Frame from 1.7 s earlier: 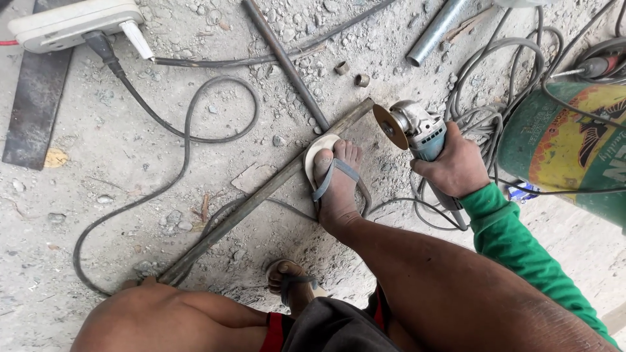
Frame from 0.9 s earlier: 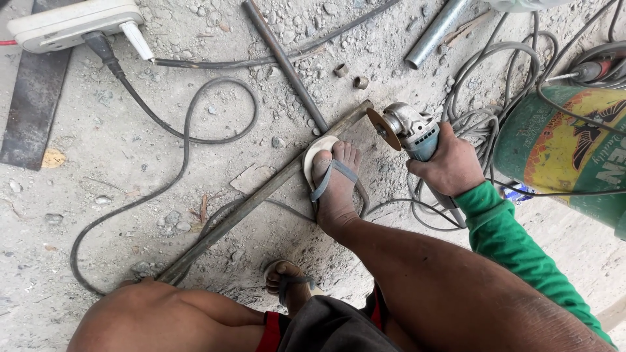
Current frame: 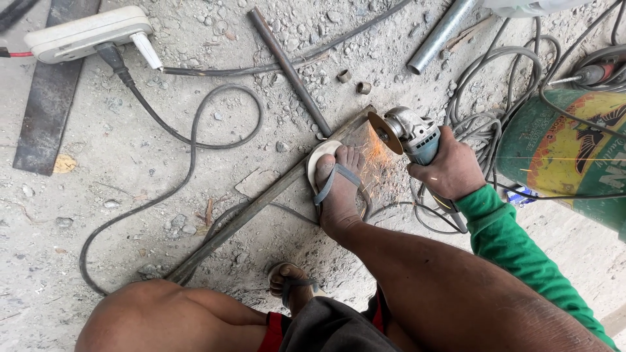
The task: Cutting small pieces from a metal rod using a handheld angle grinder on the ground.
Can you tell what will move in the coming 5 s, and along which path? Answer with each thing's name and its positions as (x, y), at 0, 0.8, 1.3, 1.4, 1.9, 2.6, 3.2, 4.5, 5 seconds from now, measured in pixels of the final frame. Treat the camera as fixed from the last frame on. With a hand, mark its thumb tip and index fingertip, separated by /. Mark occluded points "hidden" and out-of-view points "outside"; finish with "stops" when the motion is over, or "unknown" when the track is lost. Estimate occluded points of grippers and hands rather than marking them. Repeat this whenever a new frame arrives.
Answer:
angle grinder: (420, 146) (439, 143) (422, 145) (422, 144) (426, 139) (422, 142) (423, 141) stops
long rusty metal pipe: (268, 196) (265, 197) (258, 199) (259, 199) (252, 203) (239, 209) stops
left hand: (260, 331)/(250, 339) (262, 338)/(252, 341) (265, 344)/(257, 340) (259, 344)/(258, 337) (258, 337)/(246, 340) (243, 339)/(234, 343) (241, 332)/(225, 344) (235, 338)/(239, 347) (236, 340)/(240, 341)
right hand: (409, 170)/(432, 143) (427, 168)/(452, 142) (415, 172)/(434, 143) (416, 171)/(436, 141) (416, 166)/(439, 137) (414, 168)/(436, 139) (411, 163)/(438, 137) (412, 165)/(432, 134) (411, 164)/(429, 133)

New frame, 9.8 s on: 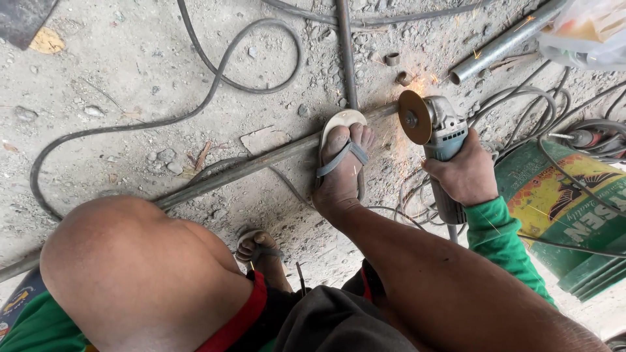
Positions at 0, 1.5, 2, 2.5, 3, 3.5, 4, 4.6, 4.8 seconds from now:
long rusty metal pipe: (264, 161) (304, 159) (302, 160) (300, 161) (298, 162) (300, 164) (295, 165) (303, 158) (300, 161)
left hand: (270, 271)/(250, 280) (265, 293)/(261, 292) unknown
right hand: (424, 163)/(450, 142) (431, 168)/(455, 148) (428, 165)/(450, 141) (427, 163)/(454, 142) (429, 165)/(453, 143) (429, 163)/(453, 140) (432, 165)/(454, 142) stops

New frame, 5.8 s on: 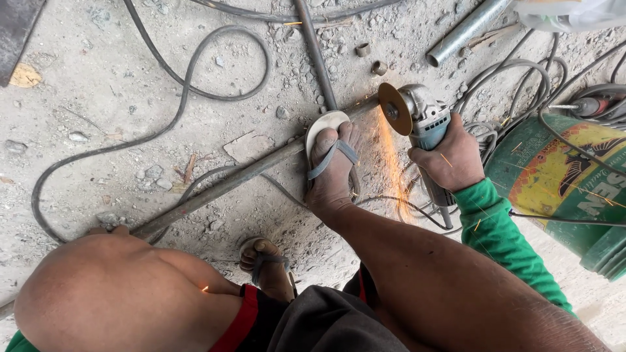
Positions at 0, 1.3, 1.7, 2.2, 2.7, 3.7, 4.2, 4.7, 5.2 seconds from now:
angle grinder: (430, 131) (441, 134) (431, 132) (432, 134) (431, 131) (430, 131) (433, 130) (431, 129) (447, 138)
long rusty metal pipe: (252, 169) (250, 169) (244, 166) (240, 169) (239, 169) (236, 173) (238, 175) (237, 176) (258, 161)
left hand: (242, 311)/(222, 321) (228, 312)/(220, 318) (213, 300)/(216, 321) (221, 307)/(213, 312) (210, 304)/(207, 315) (209, 307)/(208, 318) (206, 305)/(208, 314) (205, 299)/(210, 306) (220, 299)/(222, 305)
right hand: (415, 155)/(439, 123) (424, 154)/(445, 121) (416, 156)/(439, 129) (416, 156)/(440, 131) (416, 154)/(440, 127) (415, 154)/(437, 126) (416, 151)/(439, 125) (417, 147)/(440, 122) (418, 160)/(442, 142)

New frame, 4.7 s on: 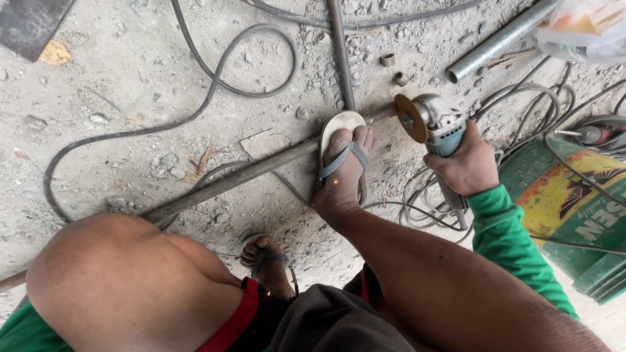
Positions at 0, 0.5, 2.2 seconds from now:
angle grinder: (445, 139) (459, 149) (422, 159)
long rusty metal pipe: (264, 166) (286, 153) (300, 145)
left hand: (227, 284)/(228, 292) (243, 285)/(241, 292) (255, 282)/(257, 283)
right hand: (429, 155)/(454, 133) (428, 168)/(453, 153) (412, 175)/(432, 150)

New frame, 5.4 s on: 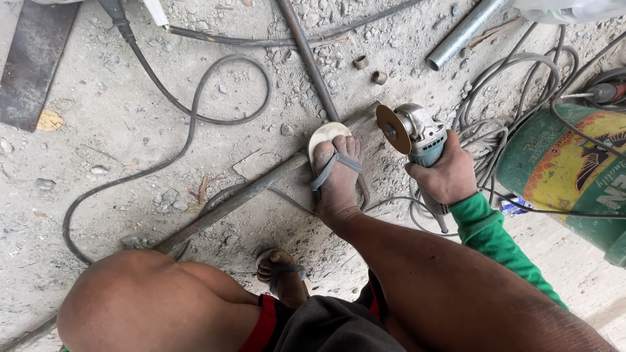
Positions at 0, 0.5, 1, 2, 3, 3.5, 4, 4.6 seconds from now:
long rusty metal pipe: hidden hidden (257, 184) (247, 189) (243, 188) (240, 187) (243, 186) (260, 183)
right hand: (405, 167)/(432, 142) (402, 167)/(430, 142) (408, 167)/(431, 139) (412, 167)/(432, 139) (410, 163)/(431, 136) (409, 164)/(431, 137) (404, 164)/(417, 131) (418, 173)/(430, 143)

